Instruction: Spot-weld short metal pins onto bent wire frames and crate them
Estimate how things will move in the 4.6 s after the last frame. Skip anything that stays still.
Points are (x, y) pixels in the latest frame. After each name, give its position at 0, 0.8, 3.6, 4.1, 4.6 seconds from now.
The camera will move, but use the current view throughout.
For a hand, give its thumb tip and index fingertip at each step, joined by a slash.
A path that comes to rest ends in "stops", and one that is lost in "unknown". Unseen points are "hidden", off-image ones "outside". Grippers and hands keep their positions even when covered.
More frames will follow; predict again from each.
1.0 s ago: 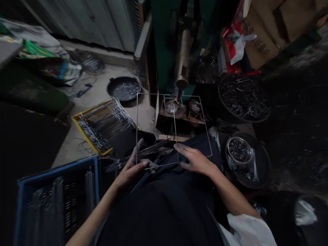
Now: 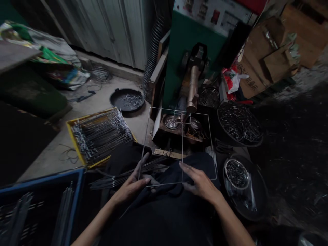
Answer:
bent rectangular wire frame: (179, 147) (180, 115) (163, 180) (176, 159) (184, 143)
short straight metal rod: (182, 150) (183, 121) hidden hidden hidden
left hand: (151, 177)/(147, 158) (157, 139)/(153, 122) unknown
right hand: (185, 185)/(179, 164) (185, 145)/(185, 132) (207, 175)/(199, 179) (238, 176)/(238, 174) (246, 182)/(248, 179)

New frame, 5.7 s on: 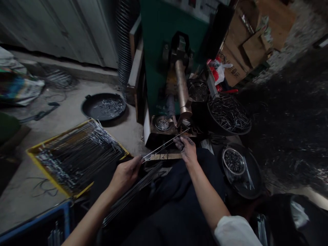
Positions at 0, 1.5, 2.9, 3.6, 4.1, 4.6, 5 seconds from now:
bent rectangular wire frame: (164, 145) (157, 142) hidden hidden (183, 136) (180, 129) (182, 125)
small metal pin: (180, 137) (176, 131) hidden hidden hidden hidden hidden
small metal pin: hidden hidden hidden hidden (178, 145) (175, 139) (178, 134)
left hand: (143, 162)/(142, 165) (135, 161)/(136, 165) unknown
right hand: (181, 137)/(182, 138) (176, 131)/(179, 131) unknown

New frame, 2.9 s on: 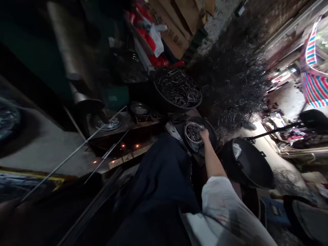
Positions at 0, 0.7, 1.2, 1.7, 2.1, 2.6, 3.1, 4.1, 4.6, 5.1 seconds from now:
bent rectangular wire frame: hidden hidden (121, 132) (109, 125) (112, 118) (111, 114) (117, 110) (94, 143) outside outside
small metal pin: hidden hidden (114, 147) (102, 141) (106, 134) (106, 128) (111, 123) hidden hidden hidden

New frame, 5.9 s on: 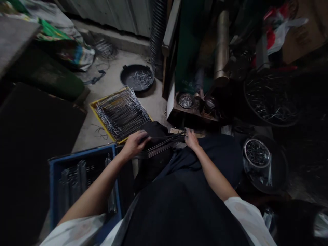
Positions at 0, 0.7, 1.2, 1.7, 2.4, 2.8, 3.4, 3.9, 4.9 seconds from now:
bundle of bent wire frames: (163, 146) (154, 149) (155, 148) (157, 148) (166, 144) (165, 144) (164, 146) (165, 145) (156, 150)
left hand: (151, 137)/(147, 140) (153, 138)/(149, 139) (151, 140)/(145, 141) (150, 143)/(145, 145) (166, 131)/(164, 132) (167, 132)/(164, 134) (152, 132)/(153, 133) (154, 130)/(152, 131) (152, 143)/(150, 147)
right hand: (186, 137)/(185, 129) (183, 137)/(177, 134) (179, 134)/(177, 131) (184, 136)/(178, 133) (186, 131)/(186, 125) (188, 132)/(185, 126) (190, 135)/(188, 133) (192, 129)/(188, 127) (163, 144)/(162, 141)

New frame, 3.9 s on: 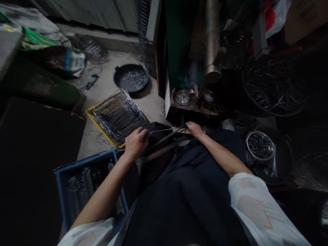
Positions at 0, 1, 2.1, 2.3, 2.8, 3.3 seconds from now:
bundle of bent wire frames: (164, 146) (155, 152) (162, 149) (162, 147) (153, 152) (153, 152)
bent rectangular wire frame: (165, 131) hidden hidden (170, 133) (188, 137) (185, 131)
left hand: (150, 133)/(148, 134) (149, 147)/(147, 151) (150, 156)/(146, 159) (147, 147)/(143, 149) (175, 158)/(173, 147) (176, 165)/(163, 146)
right hand: (190, 127)/(186, 125) (161, 145)/(160, 143) unknown

